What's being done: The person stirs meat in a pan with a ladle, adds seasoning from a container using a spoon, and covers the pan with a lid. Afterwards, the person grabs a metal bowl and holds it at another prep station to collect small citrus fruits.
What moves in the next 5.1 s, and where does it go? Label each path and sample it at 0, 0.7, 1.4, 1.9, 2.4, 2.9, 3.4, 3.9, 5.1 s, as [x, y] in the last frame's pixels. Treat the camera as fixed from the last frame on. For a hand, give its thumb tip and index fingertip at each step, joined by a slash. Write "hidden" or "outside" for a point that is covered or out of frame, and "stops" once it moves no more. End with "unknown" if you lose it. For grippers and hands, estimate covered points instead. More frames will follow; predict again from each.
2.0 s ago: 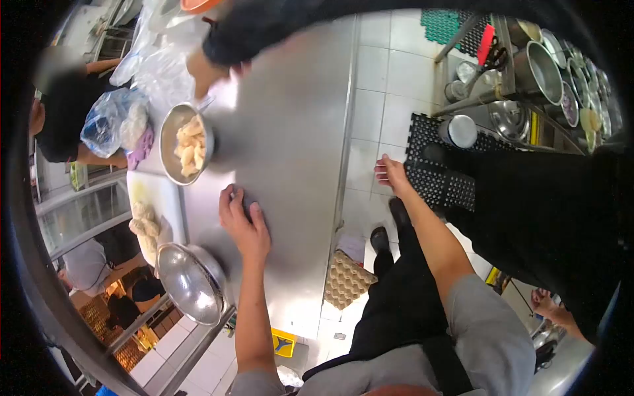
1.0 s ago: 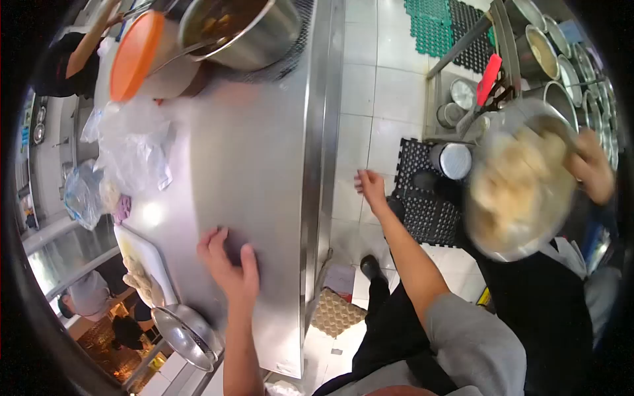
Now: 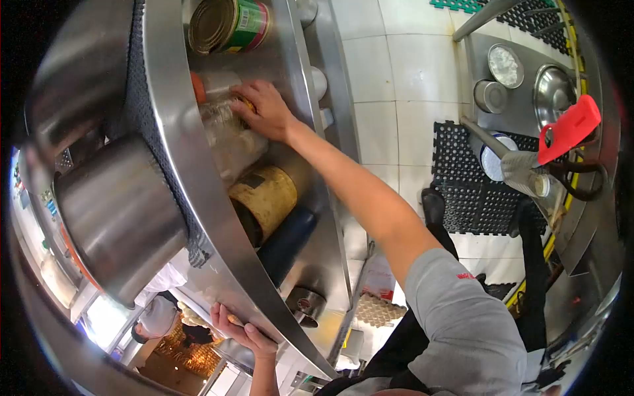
translucent plastic seasoning container: [220, 85] hidden hidden hidden [305, 71] [404, 379] outside outside outside
round orange plastic lid: [197, 88] hidden hidden hidden [278, 60] [397, 392] outside outside outside
left hand: [248, 326]/[222, 307] [250, 328]/[221, 307] [248, 326]/[221, 306] [246, 326]/[221, 308] [246, 323]/[219, 311] [263, 348]/[239, 341] outside/[401, 393] outside outside
right hand: [233, 108]/[234, 92] [167, 111]/[165, 93] [180, 85]/[179, 74] [207, 72]/[204, 69] [290, 64]/[300, 56] [429, 393]/[431, 387] outside outside outside

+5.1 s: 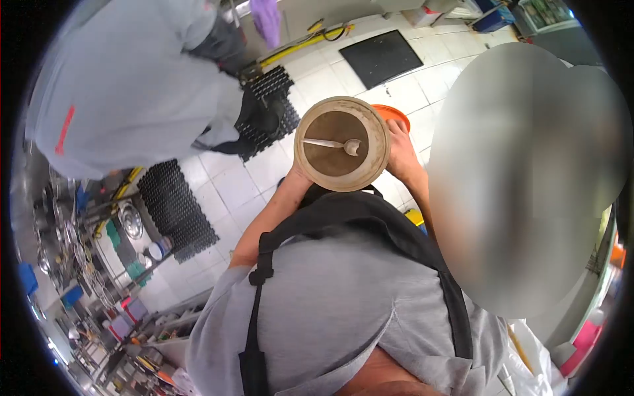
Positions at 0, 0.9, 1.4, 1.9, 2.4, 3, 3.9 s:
translucent plastic seasoning container: [342, 145] outside outside outside hidden hidden outside
round orange plastic lid: [392, 118] outside outside outside hidden hidden outside
small metal spoon: [335, 146] [390, 0] outside outside hidden hidden outside
left hand: [306, 123]/[334, 116] outside outside outside unknown
right hand: [377, 147]/[373, 143] [459, 24]/[457, 24] outside outside outside outside outside

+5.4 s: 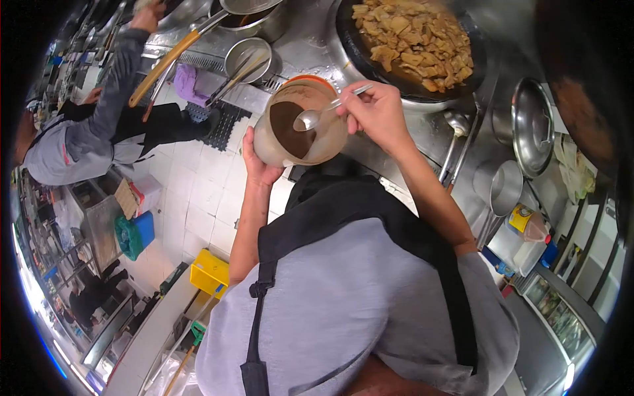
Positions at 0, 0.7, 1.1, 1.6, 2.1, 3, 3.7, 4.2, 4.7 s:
translucent plastic seasoning container: [300, 126] [302, 127] [303, 128] [305, 128] [305, 130] [304, 134] [294, 144] [286, 145] [248, 173]
round orange plastic lid: [311, 80] [314, 84] [316, 86] [314, 86] [320, 86] [332, 87] [329, 104] [315, 103] [261, 127]
small metal spoon: [327, 108] [469, 14] [449, 55] [447, 37] [482, 26] [301, 141] [298, 147] [288, 146] [251, 170]
domed steel wok lid: [533, 127] [533, 127] [533, 127] [533, 127] [533, 127] [533, 127] [529, 125] [480, 60] [409, 35]
right hand: [344, 98]/[341, 100] [481, 17]/[477, 18] [463, 54]/[460, 56] [464, 38]/[460, 40] [497, 29]/[493, 31] [360, 110]/[360, 97] [544, 125]/[548, 120] [499, 49]/[504, 39] [428, 19]/[430, 12]

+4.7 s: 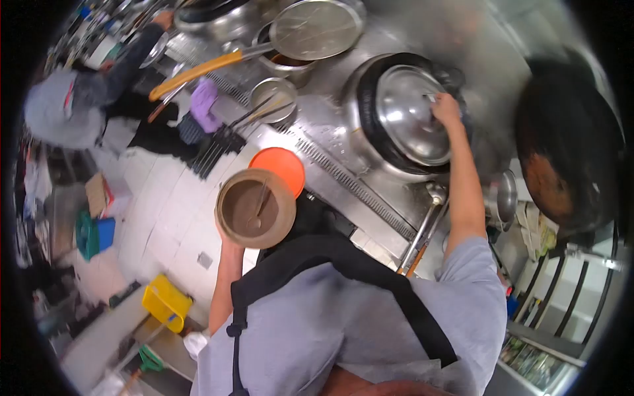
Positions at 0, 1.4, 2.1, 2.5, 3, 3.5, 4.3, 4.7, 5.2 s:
translucent plastic seasoning container: [256, 208] [93, 273] [61, 245] [51, 199] [49, 167] [46, 146] [57, 123] [54, 128] [51, 134]
round orange plastic lid: [278, 168] [80, 266] [58, 232] [51, 185] [50, 153] [49, 134] [55, 125] [51, 133] [50, 135]
left hand: [220, 201]/[239, 187] [95, 272]/[99, 254] [62, 256]/[65, 242] [51, 205]/[57, 197] [44, 172]/[50, 163] [41, 151]/[46, 145] [45, 136]/[43, 134] [46, 138]/[45, 136] [47, 140]/[46, 138]
right hand: [435, 104]/[437, 98] [74, 257]/[68, 255] [49, 222]/[51, 220] [45, 177]/[49, 175] [51, 146]/[53, 148] [51, 128]/[52, 130] [57, 119]/[59, 118] [53, 130]/[54, 129] [45, 136]/[44, 136]

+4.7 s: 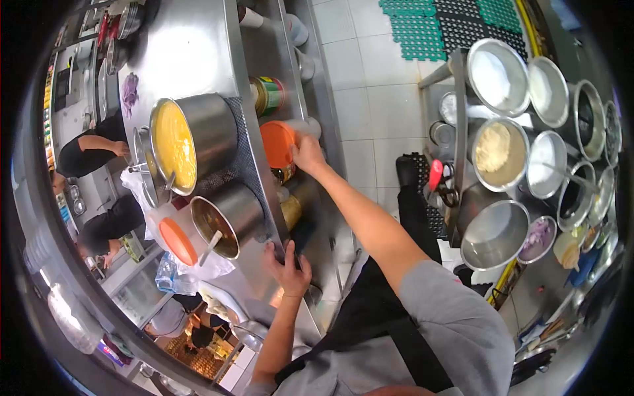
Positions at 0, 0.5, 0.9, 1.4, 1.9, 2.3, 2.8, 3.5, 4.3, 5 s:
translucent plastic seasoning container: [300, 137] [274, 136] hidden hidden hidden hidden hidden hidden hidden hidden
white paper tissue: hidden hidden hidden hidden hidden [81, 310] [81, 310] [98, 320] [101, 319] hidden
left hand: [301, 258]/[290, 243] [300, 257]/[292, 244] [299, 258]/[292, 244] [299, 258]/[291, 243] [296, 266]/[289, 250] [171, 308]/[170, 299] unknown
right hand: [292, 143]/[296, 139] [227, 108]/[219, 96] [239, 112]/[234, 97] [267, 154]/[266, 130] [277, 134]/[277, 128] [378, 100]/[382, 101] outside outside outside outside

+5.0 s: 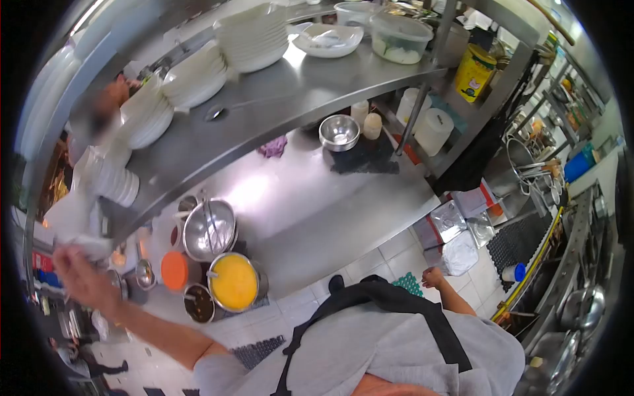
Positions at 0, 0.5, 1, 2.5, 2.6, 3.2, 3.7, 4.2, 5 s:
white paper tissue: [81, 236] [450, 370] hidden hidden hidden hidden [591, 271] [576, 264] hidden
left hand: [74, 243]/[72, 235] [403, 355]/[396, 296] [583, 333]/[594, 314] [589, 296]/[596, 290] [594, 290]/[601, 286] [576, 304]/[583, 300] [584, 268]/[588, 255] [586, 279]/[584, 282] [592, 286]/[593, 280]
right hand: [421, 274]/[420, 276] [435, 284]/[435, 284] [468, 294]/[467, 297] [463, 293]/[460, 295] [461, 291]/[458, 293] [459, 285]/[456, 287] [457, 285]/[456, 289] [451, 292]/[452, 294] [459, 289]/[459, 292]

